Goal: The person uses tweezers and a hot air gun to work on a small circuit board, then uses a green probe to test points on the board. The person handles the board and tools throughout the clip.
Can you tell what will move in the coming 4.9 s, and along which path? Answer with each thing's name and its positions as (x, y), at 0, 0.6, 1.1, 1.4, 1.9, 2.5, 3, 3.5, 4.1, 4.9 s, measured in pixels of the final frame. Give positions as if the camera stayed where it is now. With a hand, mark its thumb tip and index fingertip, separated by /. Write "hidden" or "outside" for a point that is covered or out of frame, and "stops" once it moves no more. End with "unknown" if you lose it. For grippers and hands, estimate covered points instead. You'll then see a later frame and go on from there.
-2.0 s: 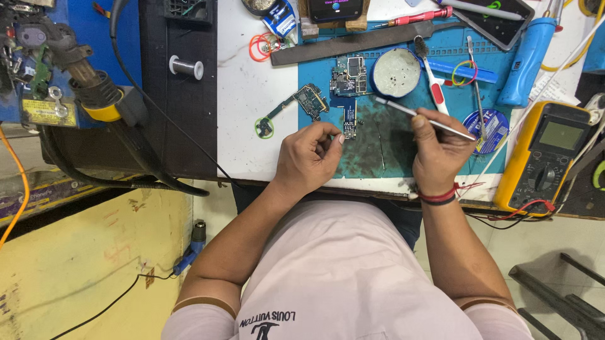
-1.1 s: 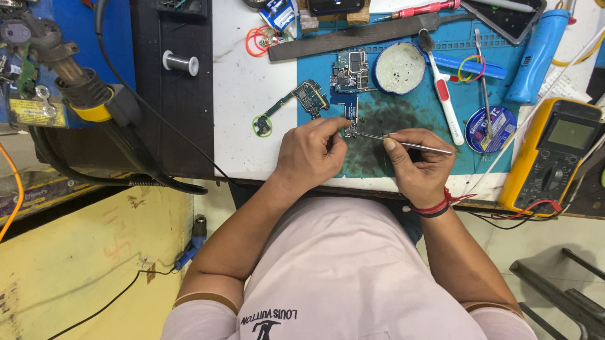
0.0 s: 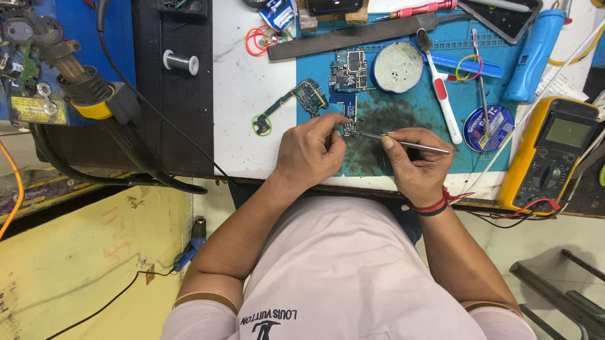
left hand: (334, 134)/(344, 121) (340, 152)/(336, 148) (348, 156)/(345, 149) (348, 154)/(346, 142) stops

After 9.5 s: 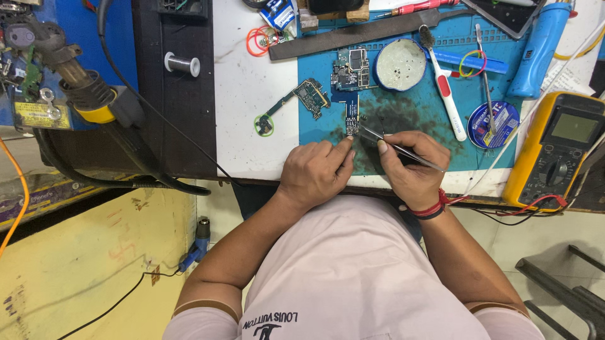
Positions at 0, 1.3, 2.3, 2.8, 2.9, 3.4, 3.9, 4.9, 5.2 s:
metal tweezers: (398, 148) (398, 148) (329, 168) (301, 151) (298, 149) (296, 134) (304, 136) stops
green-handled probe: hidden hidden hidden hidden hidden (566, 136) (398, 164) stops
left hand: (351, 154)/(350, 139) (351, 153)/(350, 138) (327, 154)/(329, 149) (329, 151)/(320, 140) (327, 148)/(318, 137) (325, 133)/(319, 132) (329, 133)/(323, 132) stops
right hand: (384, 142)/(389, 137) (384, 141)/(388, 137) (495, 177)/(536, 157) unknown

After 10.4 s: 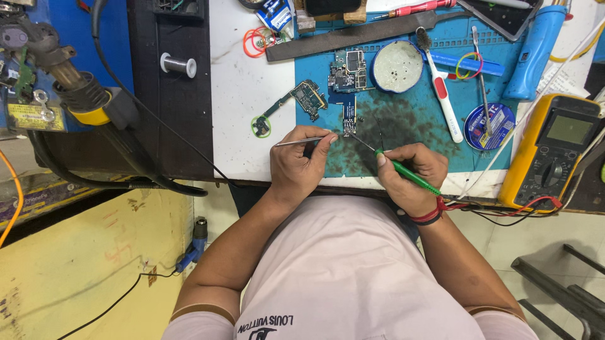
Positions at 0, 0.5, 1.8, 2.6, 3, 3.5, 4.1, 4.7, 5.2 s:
metal tweezers: (307, 140) (306, 140) (307, 141) (307, 141) (307, 141) (306, 141) (303, 140) (277, 141) (265, 142)
green-handled probe: (398, 166) (398, 166) (398, 166) (398, 165) (398, 166) (398, 165) (410, 157) (421, 152) (363, 136)
left hand: (333, 137)/(326, 135) (334, 137)/(326, 136) (333, 137)/(326, 137) (334, 137)/(326, 137) (334, 137)/(326, 137) (334, 137)/(327, 136) (330, 136)/(323, 133) (297, 137)/(293, 129) (281, 137)/(279, 131)
right hand: (382, 155)/(388, 156) (383, 155)/(389, 156) (384, 154)/(391, 156) (383, 153)/(391, 155) (382, 154)/(390, 155) (382, 153)/(389, 154) (399, 149)/(400, 140) (403, 147)/(413, 132) (363, 142)/(348, 123)

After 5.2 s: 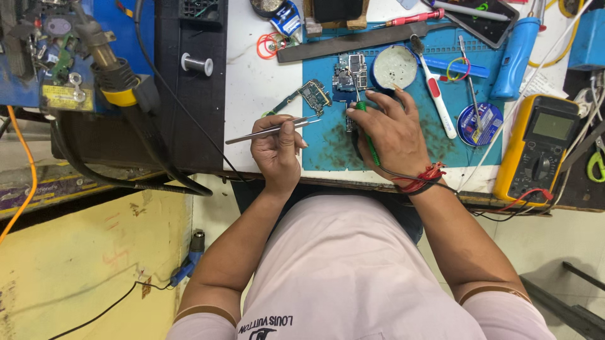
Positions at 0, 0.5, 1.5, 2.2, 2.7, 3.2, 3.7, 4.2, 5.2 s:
metal tweezers: (274, 130) (268, 130) (249, 134) (249, 130) hidden hidden hidden hidden hidden
green-handled probe: (365, 125) (354, 124) (346, 118) (426, 112) (433, 97) (423, 84) (417, 70) (434, 66) (466, 102)
blue circuit board: (347, 96) (341, 95) (344, 99) (345, 102) (344, 99) (350, 95) (352, 98) (361, 106) (378, 121)
left hand: (289, 125)/(286, 120) (280, 126)/(279, 120) (264, 128)/(263, 124) (271, 127)/(282, 127) (341, 130)/(329, 127) (347, 117)/(341, 109) (343, 117)/(339, 111) (347, 124)/(345, 118) (366, 144)/(359, 135)
right hand: (364, 132)/(351, 111) (349, 131)/(338, 112) (335, 130)/(332, 113) (395, 110)/(416, 93) (395, 104)/(429, 81) (383, 100)/(422, 67) (379, 92)/(413, 56) (400, 76)/(431, 50) (435, 101)/(461, 84)

